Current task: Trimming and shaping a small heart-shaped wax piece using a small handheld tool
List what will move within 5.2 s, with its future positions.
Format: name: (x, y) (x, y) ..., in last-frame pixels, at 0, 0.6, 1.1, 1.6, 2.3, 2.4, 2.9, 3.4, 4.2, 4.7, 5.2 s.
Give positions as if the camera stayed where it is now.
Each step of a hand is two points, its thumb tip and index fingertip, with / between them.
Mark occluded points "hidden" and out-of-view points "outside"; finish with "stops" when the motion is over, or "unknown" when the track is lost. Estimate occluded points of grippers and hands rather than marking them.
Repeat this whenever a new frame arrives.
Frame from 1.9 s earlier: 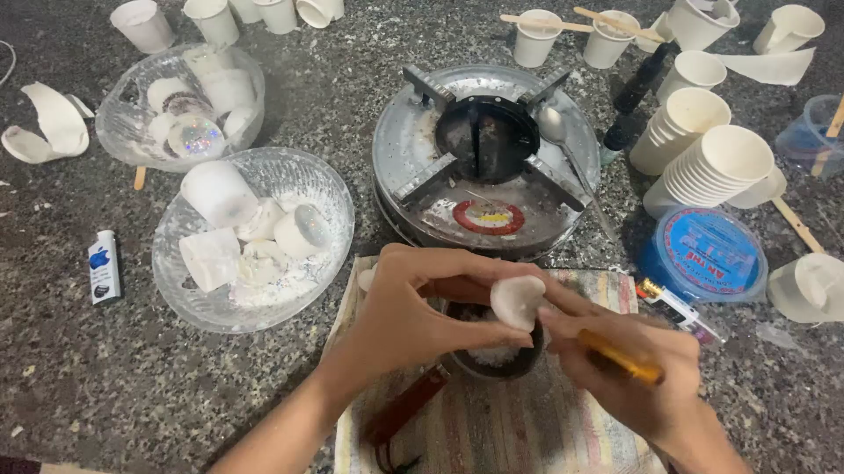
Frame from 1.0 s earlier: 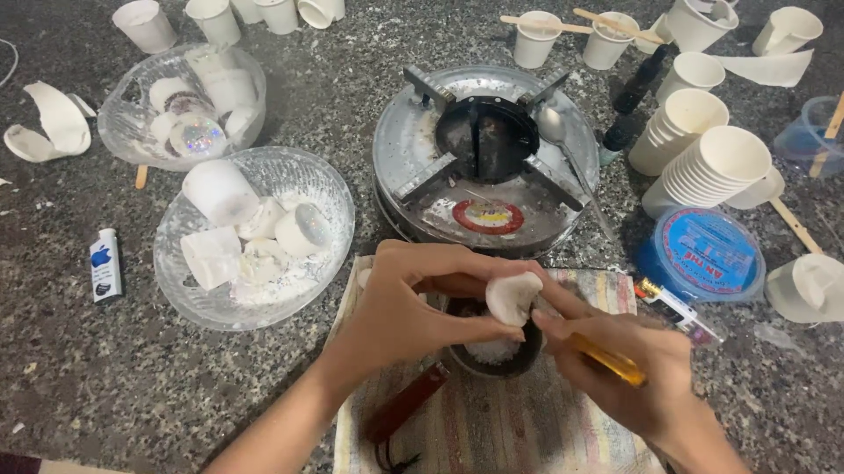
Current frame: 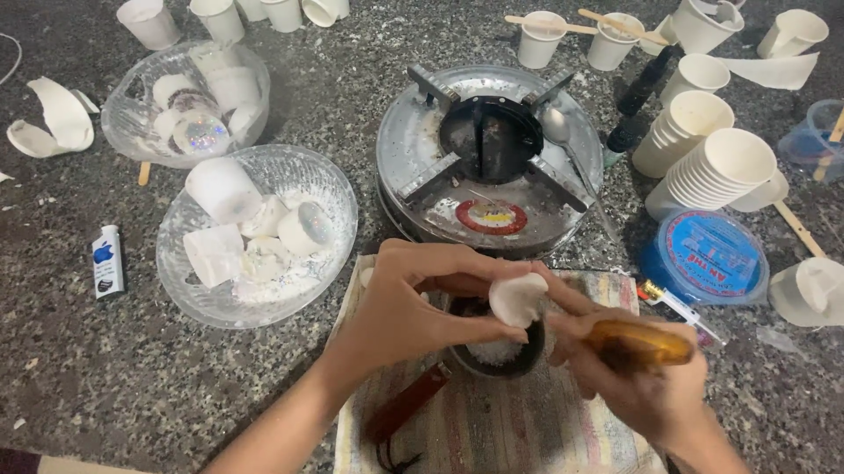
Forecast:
white crescent-shaped wax piece: (516, 299) (512, 295) (513, 298) (512, 296) (510, 284) (508, 286) (506, 296) (494, 292) (523, 299) (528, 310) (527, 312)
orange-handled scissors: (609, 340) (593, 346) (592, 342) (597, 340) (589, 351) (596, 349) (604, 311) (600, 305) (629, 316) (624, 330) (626, 341)
left hand: (525, 333)/(528, 273) (521, 328)/(525, 269) (523, 331)/(525, 270) (522, 328)/(523, 269) (516, 315)/(525, 257) (515, 323)/(519, 258) (523, 335)/(519, 277) (523, 324)/(512, 273) (537, 338)/(540, 273) (545, 349)/(543, 284) (545, 350)/(543, 285)
right hand: (561, 330)/(553, 339) (550, 349)/(540, 336) (555, 335)/(546, 331) (552, 350)/(540, 331) (555, 336)/(541, 326) (559, 337)/(541, 325) (565, 313)/(559, 299) (561, 319)/(558, 298) (586, 318)/(576, 303) (580, 329)/(573, 324) (579, 330)/(569, 333)

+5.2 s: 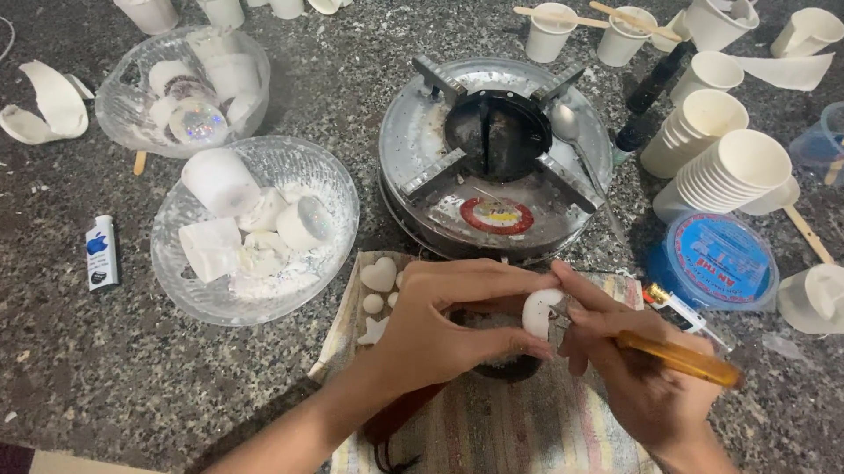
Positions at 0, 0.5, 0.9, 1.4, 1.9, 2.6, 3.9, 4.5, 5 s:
white crescent-shaped wax piece: (537, 312) (535, 312) (531, 304) (528, 299) (521, 294) (519, 288) (532, 299) (545, 301) (546, 297)
orange-handled scissors: (636, 342) (635, 346) (632, 340) (635, 334) (622, 346) (646, 308) (642, 338) (629, 356) (620, 349)
left hand: (554, 351)/(554, 284) (550, 346)/(552, 282) (543, 342)/(549, 282) (542, 335)/(545, 279) (529, 326)/(542, 273) (528, 325)/(543, 262) (544, 342)/(555, 275) (545, 337)/(558, 270) (543, 330)/(551, 265)
right hand: (586, 331)/(577, 333) (585, 339)/(577, 338) (585, 336)/(578, 338) (583, 321)/(574, 327) (643, 356)/(563, 335) (601, 312)/(592, 307) (599, 318)/(587, 320) (589, 329)/(577, 324) (600, 320)/(582, 332)

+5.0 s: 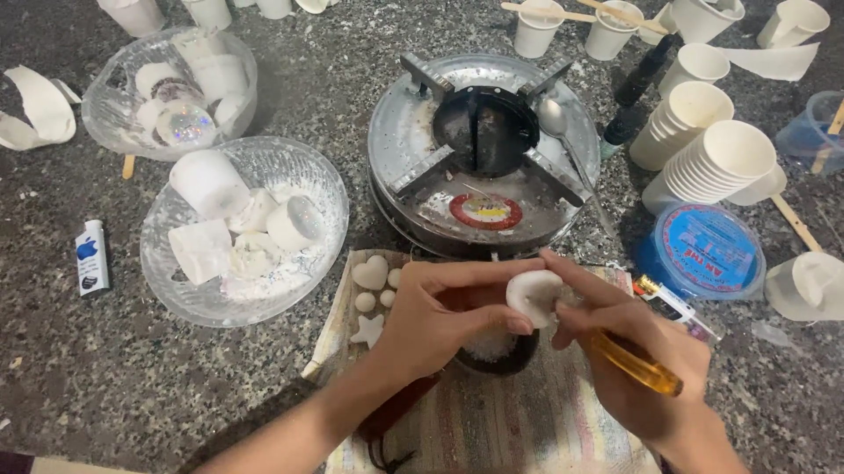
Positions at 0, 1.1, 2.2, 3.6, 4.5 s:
white crescent-shaped wax piece: (533, 295) (539, 287) (518, 291) (502, 295) (503, 299)
orange-handled scissors: (607, 345) (608, 337) (605, 328) (592, 315) (603, 304)
left hand: (530, 328)/(537, 263) (530, 313)/(542, 257) (525, 323)/(535, 259) (518, 309)/(510, 271) (516, 310)/(493, 283)
right hand: (587, 316)/(569, 328) (584, 315)/(572, 314) (570, 313)/(563, 310) (563, 308)/(546, 305) (558, 330)/(548, 326)

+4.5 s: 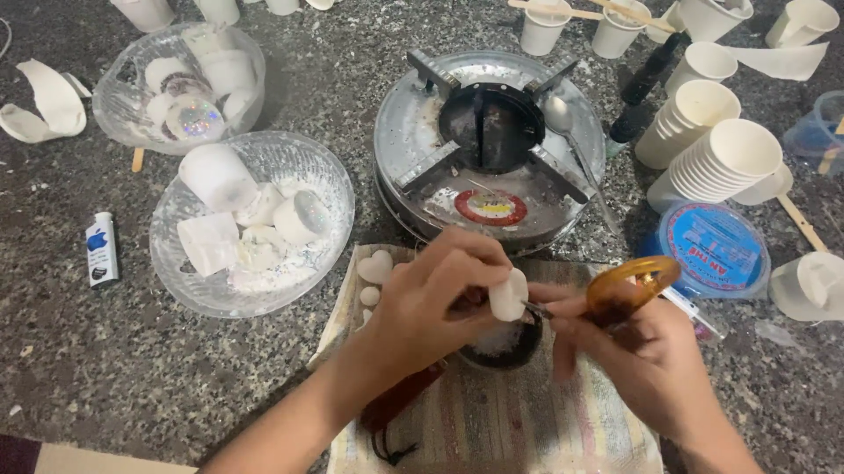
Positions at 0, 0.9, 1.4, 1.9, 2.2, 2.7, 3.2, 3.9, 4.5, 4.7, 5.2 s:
white crescent-shaped wax piece: (508, 295) (531, 311) (542, 307) (517, 291) (515, 288) (510, 283) (524, 274) (515, 270) (521, 282) stops
orange-handled scissors: (607, 302) (607, 304) (618, 299) (615, 302) (607, 298) (625, 305) (647, 317) (620, 313) (582, 294) (588, 296) (587, 303)
left hand: (520, 306)/(498, 279) (511, 314)/(517, 314) (551, 347)/(545, 267) (540, 318)/(527, 259) (537, 305)/(524, 253) (525, 293)/(517, 260) (532, 317)/(538, 244) (522, 305)/(528, 241) (528, 321)/(537, 254) (532, 315)/(538, 253) (532, 314)/(539, 254)
right hand: (561, 327)/(552, 323) (555, 310)/(557, 303) (563, 297)/(577, 290) (567, 313)/(562, 309) (565, 307)/(562, 305) (566, 303)/(552, 290) (580, 301)/(573, 301) (568, 305)/(553, 290) (566, 312)/(570, 294) (567, 313)/(566, 301) (567, 319)/(579, 338)

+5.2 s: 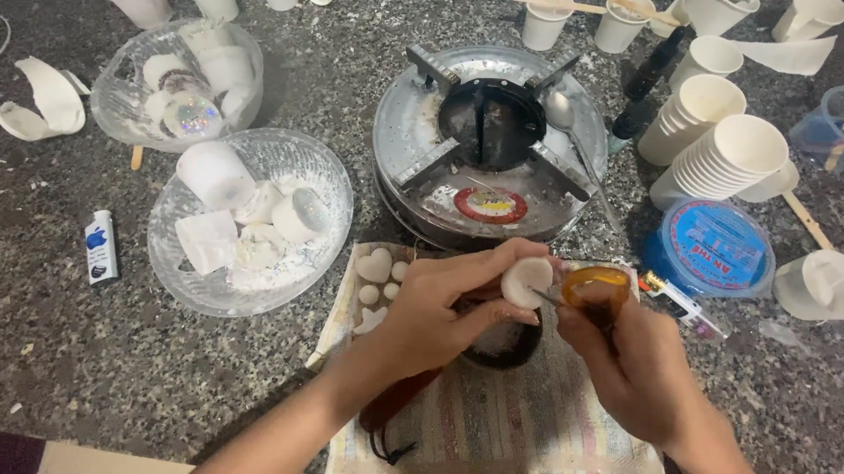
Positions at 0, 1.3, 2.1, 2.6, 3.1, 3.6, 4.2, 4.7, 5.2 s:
left hand: (533, 313)/(540, 252) (501, 292)/(523, 250) (511, 298)/(528, 257) (525, 311)/(528, 250) (533, 313)/(538, 253) (535, 312)/(544, 252) (529, 302)/(560, 261) (520, 314)/(543, 259) (530, 318)/(540, 260)
right hand: (568, 318)/(581, 336) (552, 323)/(566, 340) (555, 314)/(568, 334) (559, 320)/(574, 332) (566, 318)/(573, 336) (570, 309)/(579, 321) (573, 314)/(581, 319) (570, 313)/(565, 339) (573, 308)/(548, 282)

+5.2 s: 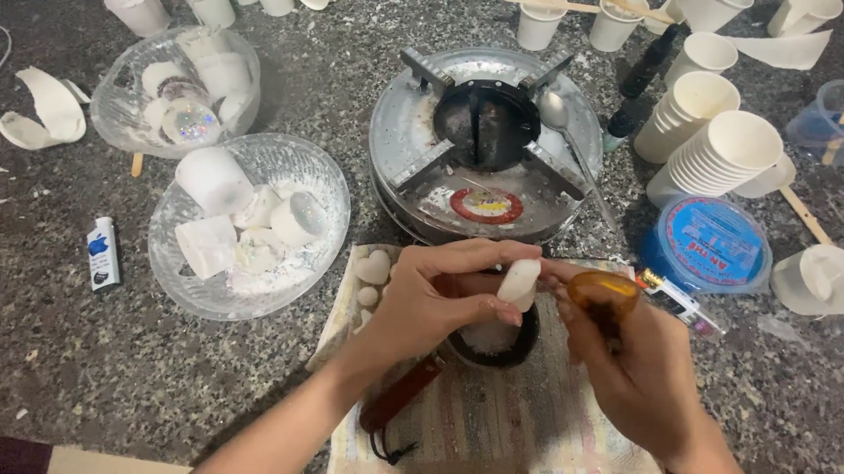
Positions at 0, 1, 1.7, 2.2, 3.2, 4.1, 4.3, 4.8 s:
white crescent-shaped wax piece: (518, 283) (517, 278) (515, 276) (510, 278) (522, 299) (531, 297) (539, 290) (532, 308)
orange-handled scissors: (597, 307) (593, 318) (591, 317) (599, 306) (590, 324) (598, 312) (608, 298) (608, 298)
left hand: (523, 316)/(533, 259) (524, 311)/(532, 251) (518, 306)/(522, 250) (527, 317)/(521, 228) (519, 307)/(523, 278) (529, 293)/(537, 269) (557, 321)/(543, 252) (529, 305)/(536, 267)
right hand: (566, 305)/(542, 280) (564, 314)/(550, 269) (551, 316)/(550, 368) (559, 309)/(555, 324) (554, 316)/(523, 315) (556, 310)/(528, 315) (562, 305)/(550, 289) (567, 295)/(543, 281)

